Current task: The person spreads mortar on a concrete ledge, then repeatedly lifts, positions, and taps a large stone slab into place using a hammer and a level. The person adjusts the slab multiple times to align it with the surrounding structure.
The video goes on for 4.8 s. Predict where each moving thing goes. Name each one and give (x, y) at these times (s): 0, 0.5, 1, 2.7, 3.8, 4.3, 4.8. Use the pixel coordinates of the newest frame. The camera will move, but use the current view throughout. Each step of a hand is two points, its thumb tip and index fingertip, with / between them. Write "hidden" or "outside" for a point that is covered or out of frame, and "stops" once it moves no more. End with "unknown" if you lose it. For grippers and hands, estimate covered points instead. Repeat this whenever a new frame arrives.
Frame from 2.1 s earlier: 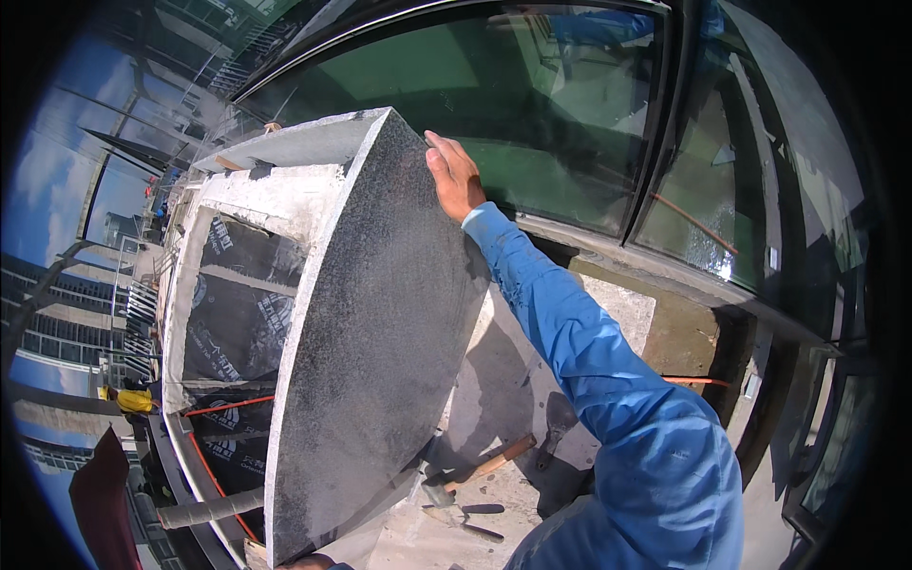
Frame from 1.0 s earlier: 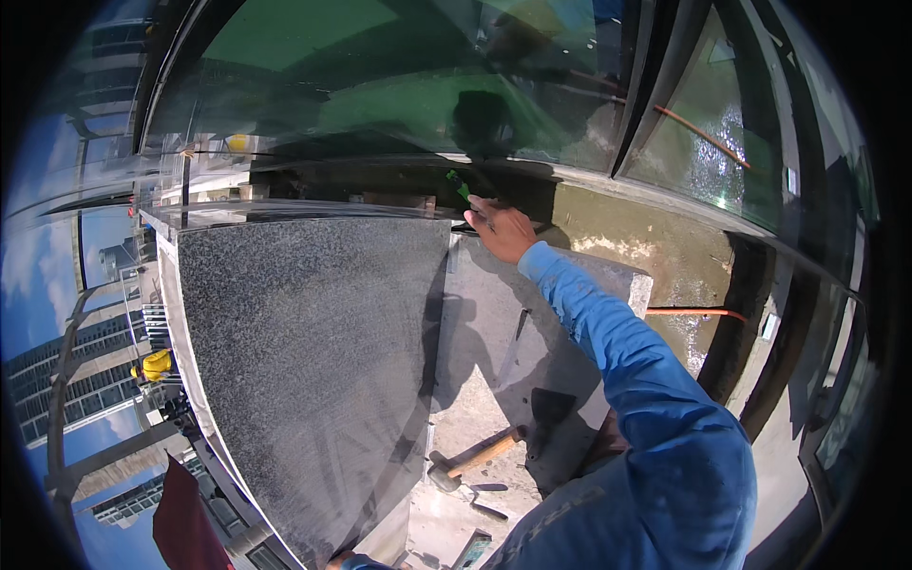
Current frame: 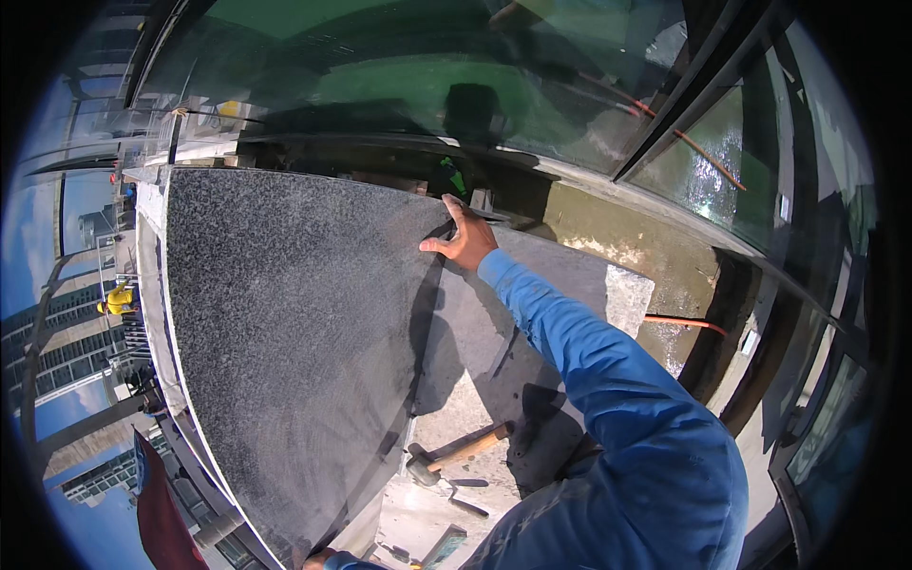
large grey granite slab: (296, 342) (321, 346) (341, 341) (338, 454) (350, 466) (368, 490) (377, 488)
wooden-handled mallet: (456, 453) (456, 453) (456, 453) (456, 453) (456, 451) (477, 441) (466, 436)
small dark shim strip: (482, 215) (466, 193) (481, 214) (425, 355) hidden hidden hidden
left hand: outside/(302, 566) outside/(308, 562) (306, 560)/(309, 548) outside/(296, 554) outside/(297, 568) outside/(302, 559) outside/(304, 565)
right hand: (421, 248)/(447, 196) (449, 214)/(459, 186) (466, 235)/(473, 201) (403, 383)/(407, 361) (460, 460)/(452, 448) (462, 459)/(453, 447) (473, 444)/(472, 424)

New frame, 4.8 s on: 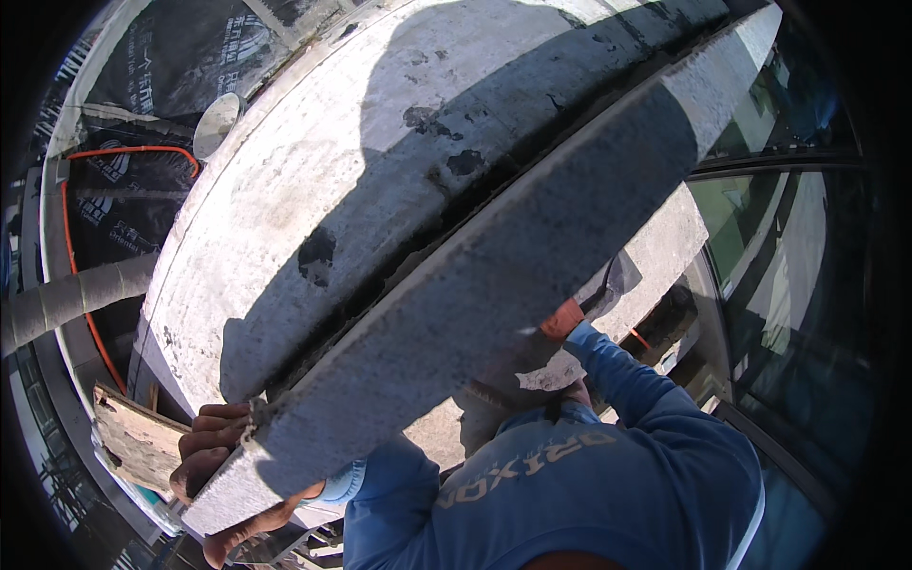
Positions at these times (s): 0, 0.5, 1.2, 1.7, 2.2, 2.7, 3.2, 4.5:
large grey granite slab: (477, 278) (450, 253) (520, 117) (404, 69) (360, 74) (370, 79) (385, 77) (583, 28)
wooden-handled mallet: (520, 285) (508, 275) (488, 265) (648, 228) (652, 136) (642, 139) (643, 140) (605, 179)
left hand: (194, 534)/(171, 462) (207, 547)/(203, 441) (180, 461)/(169, 361) (130, 480)/(150, 436) (147, 519)/(181, 486) (150, 524)/(171, 470) (162, 535)/(187, 473) (681, 45)/outside
right hand: (528, 297)/(526, 275) (509, 283)/(509, 263) (496, 282)/(491, 269) (649, 211)/(638, 225) (656, 110)/(648, 128) (641, 113)/(635, 131) (647, 115)/(637, 129) (605, 151)/(597, 163)

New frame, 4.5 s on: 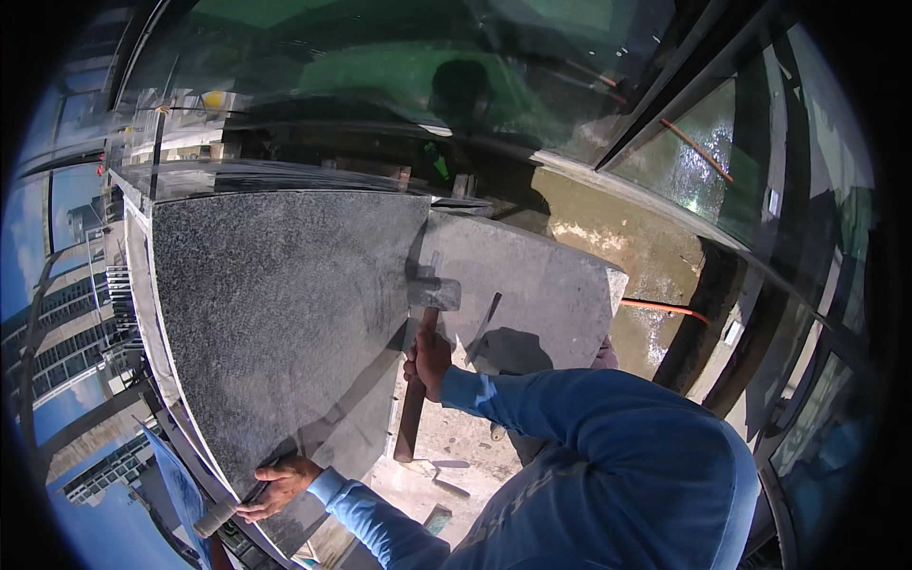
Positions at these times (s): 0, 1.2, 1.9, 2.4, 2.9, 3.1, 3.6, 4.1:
large grey granite slab: (285, 328) (303, 393) (308, 507) (296, 520) (295, 513) (293, 523) (293, 517) (296, 501)
wooden-handled mallet: (423, 353) (398, 425) (430, 442) (441, 435) (422, 428) (412, 427) (423, 436) (427, 446)
left hand: (254, 473)/(234, 509) (267, 504)/(247, 519) (270, 500)/(265, 512) (296, 547)/(285, 558) (299, 544)/(293, 526) (298, 545)/(290, 530) (300, 544)/(296, 532) (294, 543)/(288, 527)
right hand: (414, 325)/(411, 344) (394, 402)/(389, 410) (408, 419)/(412, 427) (446, 439)/(438, 425) (426, 440)/(418, 435) (415, 443)/(406, 437) (417, 445)/(410, 437) (426, 453)/(433, 441)

